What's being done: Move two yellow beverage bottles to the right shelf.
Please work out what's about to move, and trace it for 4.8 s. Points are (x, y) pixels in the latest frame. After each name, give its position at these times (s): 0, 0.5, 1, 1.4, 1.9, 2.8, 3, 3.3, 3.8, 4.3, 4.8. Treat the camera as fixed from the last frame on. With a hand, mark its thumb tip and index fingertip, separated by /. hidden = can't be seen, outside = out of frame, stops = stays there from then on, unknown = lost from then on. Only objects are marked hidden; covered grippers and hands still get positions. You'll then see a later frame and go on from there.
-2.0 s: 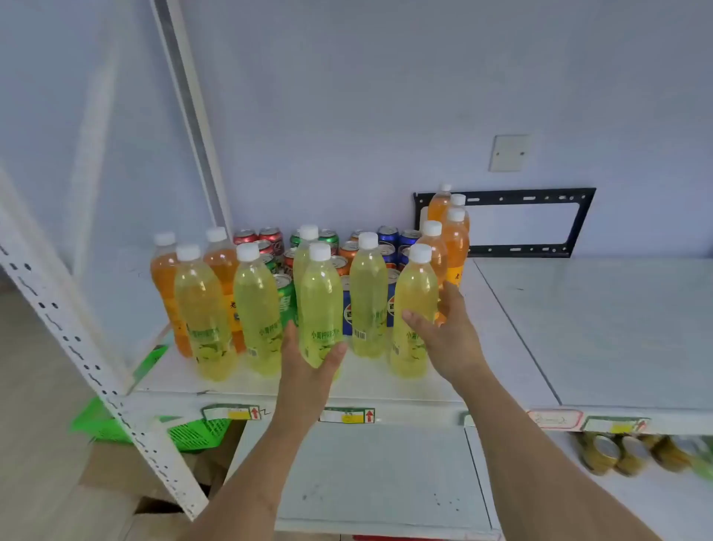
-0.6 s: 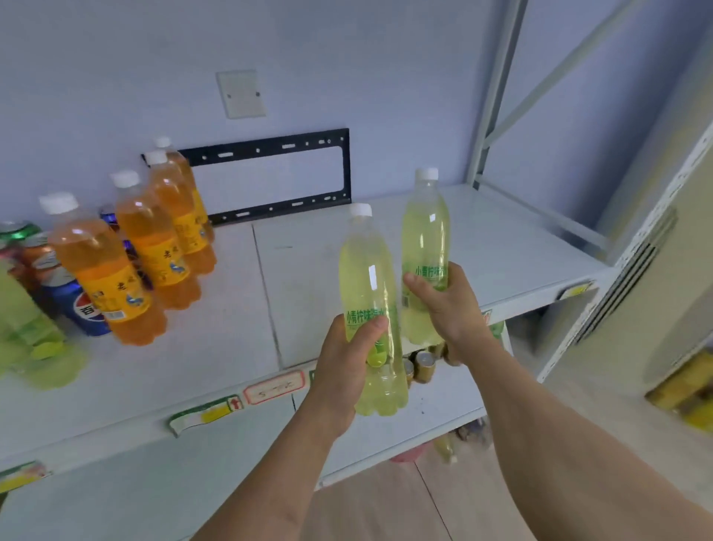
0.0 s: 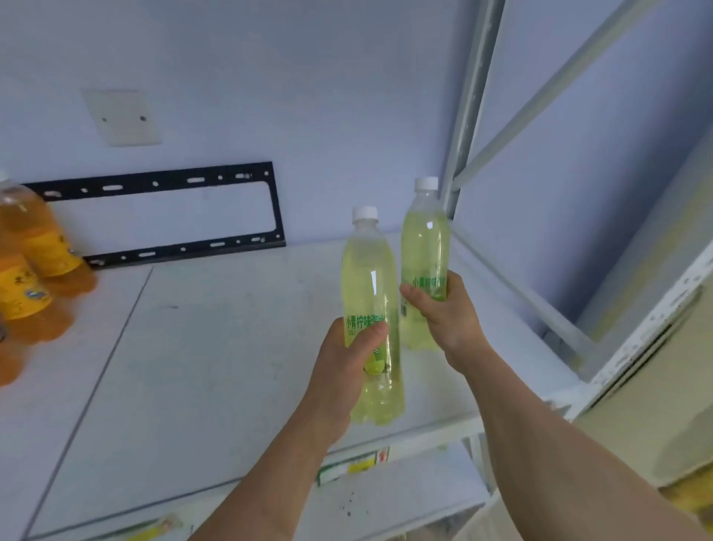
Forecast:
yellow lime soda bottle: (371, 316) (428, 253) (416, 241) (425, 237) (424, 223) stops
yellow lime soda bottle: (424, 263) (465, 228) (466, 231) (463, 224) stops
left hand: (385, 324)/(384, 316) (447, 276)/(426, 270) (435, 271)/(409, 254) (443, 264)/(413, 247) (397, 308)/(381, 296) outside outside outside outside outside outside
right hand: (401, 285)/(423, 273) (437, 254)/(453, 239) (443, 288)/(456, 270) (461, 310)/(465, 317) (458, 329)/(453, 324) outside outside outside outside outside outside

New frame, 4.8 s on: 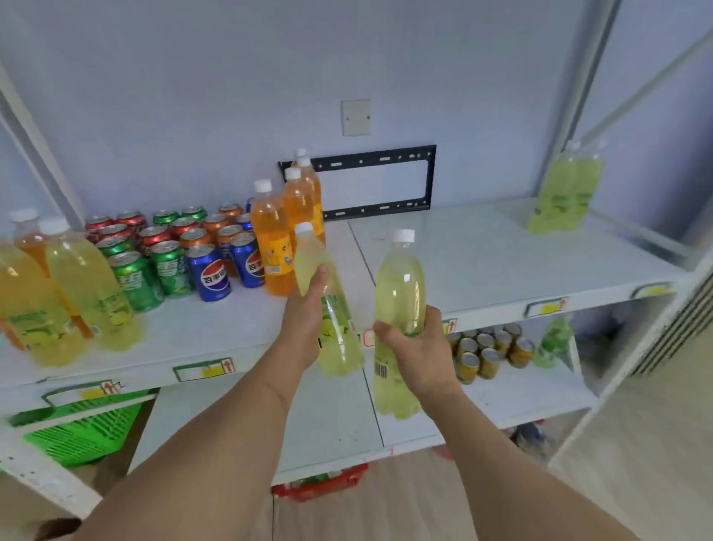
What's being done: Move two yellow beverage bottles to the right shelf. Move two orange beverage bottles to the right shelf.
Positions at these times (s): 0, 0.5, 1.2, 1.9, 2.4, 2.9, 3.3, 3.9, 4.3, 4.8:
yellow lime soda bottle: (326, 301) (510, 276) (584, 202) (577, 200) stops
yellow lime soda bottle: (399, 323) (618, 310) (673, 215) (664, 203) (628, 193) (614, 200) stops
orange soda bottle: (299, 206) (299, 206) (299, 206) (299, 206) (299, 206) (299, 206) (299, 206) (299, 206) (295, 222) (302, 228)
left hand: (326, 264)/(326, 273) (536, 235)/(504, 259) (613, 189)/(586, 190) (604, 199)/(573, 193) (576, 245)/(562, 251) (571, 254)/(556, 259) (516, 291)/(512, 294) (376, 297)/(353, 294) (302, 245)/(272, 244) (296, 235)/(269, 242)
right hand: (377, 321)/(403, 309) (586, 306)/(602, 298) (645, 219)/(655, 213) (635, 216)/(639, 207) (603, 207)/(606, 196) (595, 247)/(596, 233) (562, 276)/(547, 270) (401, 281)/(388, 268) (309, 221)/(310, 214) (294, 227)/(303, 221)

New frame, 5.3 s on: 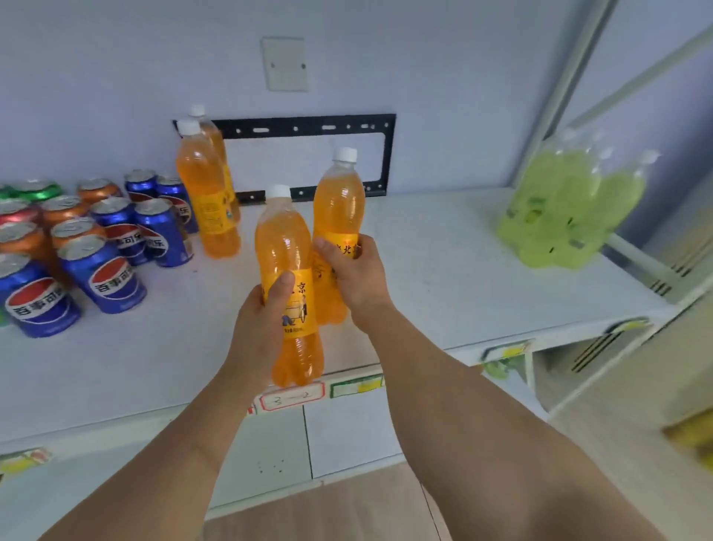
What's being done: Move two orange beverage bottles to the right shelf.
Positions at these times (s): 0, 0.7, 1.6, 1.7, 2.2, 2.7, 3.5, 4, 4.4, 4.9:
orange soda bottle: (289, 290) (446, 256) (438, 212) (435, 203) (434, 193) stops
orange soda bottle: (336, 234) (478, 206) (490, 175) stops
orange soda bottle: (207, 192) (207, 192) (207, 192) (207, 192) (207, 192) (207, 192) (204, 186) (210, 200) (235, 222) (314, 280)
orange soda bottle: (218, 162) (218, 162) (218, 162) (218, 162) (218, 162) (218, 162) (218, 162) (211, 166) (260, 183) (369, 236)
left hand: (285, 272)/(295, 278) (462, 235)/(448, 248) (457, 211)/(438, 211) (458, 206)/(430, 203) (454, 203)/(423, 192) (382, 258)/(365, 258) (231, 199)/(199, 199) (237, 206)/(198, 200) (252, 205)/(228, 218) (323, 264)/(314, 271)
right hand: (316, 237)/(338, 235) (467, 207)/(471, 200) (469, 250)/(475, 238) (474, 257)/(473, 247) (474, 264)/(470, 256) (415, 269)/(403, 262) (237, 160)/(249, 162) (195, 176)/(205, 174) (241, 189)/(263, 183) (346, 231)/(366, 227)

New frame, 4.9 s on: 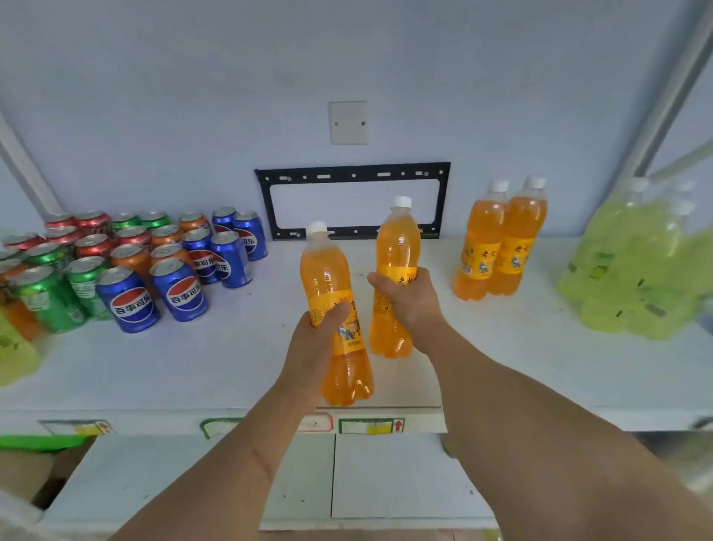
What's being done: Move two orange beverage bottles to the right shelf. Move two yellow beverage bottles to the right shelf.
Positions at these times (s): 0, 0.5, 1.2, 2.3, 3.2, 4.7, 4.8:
yellow lime soda bottle: outside outside outside outside outside (123, 346) (181, 361)
yellow lime soda bottle: (11, 351) (11, 351) (11, 351) (11, 351) (11, 351) (139, 424) (212, 443)
orange soda bottle: (334, 316) (477, 332) (494, 291) (502, 271) stops
orange soda bottle: (396, 279) (540, 294) (556, 270) stops
left hand: (343, 301)/(338, 307) (502, 316)/(480, 319) (517, 293)/(488, 285) (474, 309)/(442, 294) outside (63, 309)/(149, 313) (114, 321)/(211, 328)
right hand: (372, 272)/(397, 270) (509, 295)/(531, 278) (526, 286)/(549, 262) (519, 355)/(508, 347) (27, 431)/(44, 408) (72, 417)/(147, 412) (147, 435)/(230, 427)

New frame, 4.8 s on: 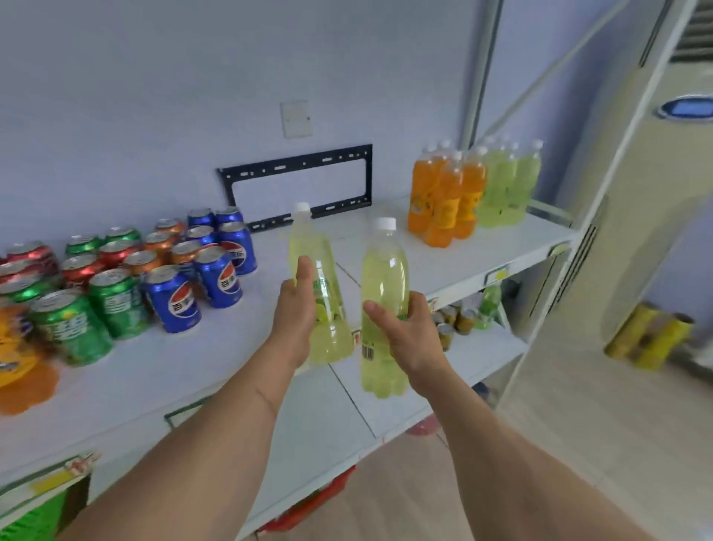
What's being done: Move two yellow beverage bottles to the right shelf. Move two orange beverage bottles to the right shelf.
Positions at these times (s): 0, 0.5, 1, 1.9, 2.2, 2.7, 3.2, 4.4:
yellow lime soda bottle: (317, 286) (503, 229) (536, 191) (528, 195) stops
yellow lime soda bottle: (384, 308) (573, 238) (603, 198) (597, 189) (574, 185) (552, 189) stops
left hand: (299, 249)/(306, 271) (497, 202)/(471, 225) (542, 187)/(519, 191) (532, 216)/(506, 218) (532, 230)/(516, 235) (541, 242)/(527, 246) (531, 260)/(521, 269) (82, 425)/(50, 439)
right hand: (365, 301)/(389, 296) (546, 240)/(552, 240) (582, 199)/(580, 203) (576, 196)/(571, 193) (556, 197)/(551, 189) (541, 224)/(539, 209) (548, 250)/(536, 242) (130, 358)/(118, 337)

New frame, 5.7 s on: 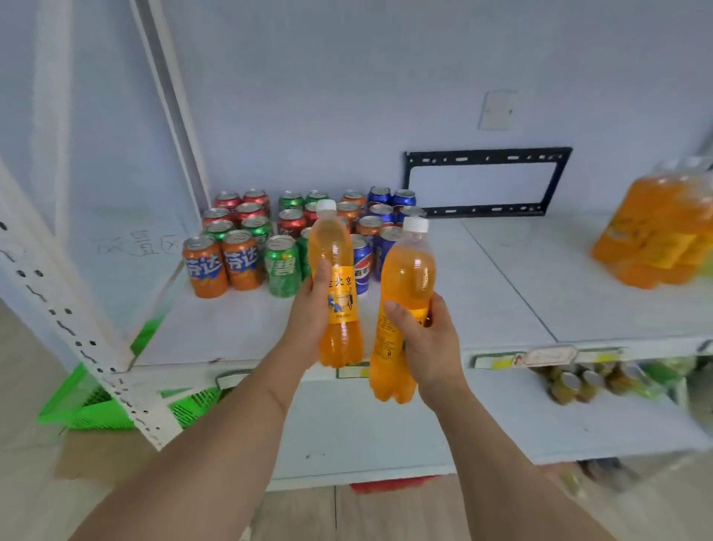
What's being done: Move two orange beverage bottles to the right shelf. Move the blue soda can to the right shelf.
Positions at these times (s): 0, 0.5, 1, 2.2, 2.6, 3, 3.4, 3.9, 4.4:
orange soda bottle: (334, 286) (589, 305) (694, 257) (683, 262) (683, 262) (683, 262) (683, 262) (683, 262) hidden
orange soda bottle: (402, 312) (664, 344) outside outside outside outside outside hidden hidden
left hand: (332, 257)/(343, 269) (612, 274)/(573, 288) outside/(685, 246) (683, 321)/(665, 309) (692, 325)/(670, 315) (688, 339)/(658, 339) (570, 365)/(552, 359) (422, 302)/(402, 292) (366, 260)/(334, 256)
right hand: (390, 297)/(410, 286) (674, 331)/(679, 319) outside outside outside outside (632, 338)/(616, 322) (460, 285)/(452, 265) (376, 267)/(384, 242)

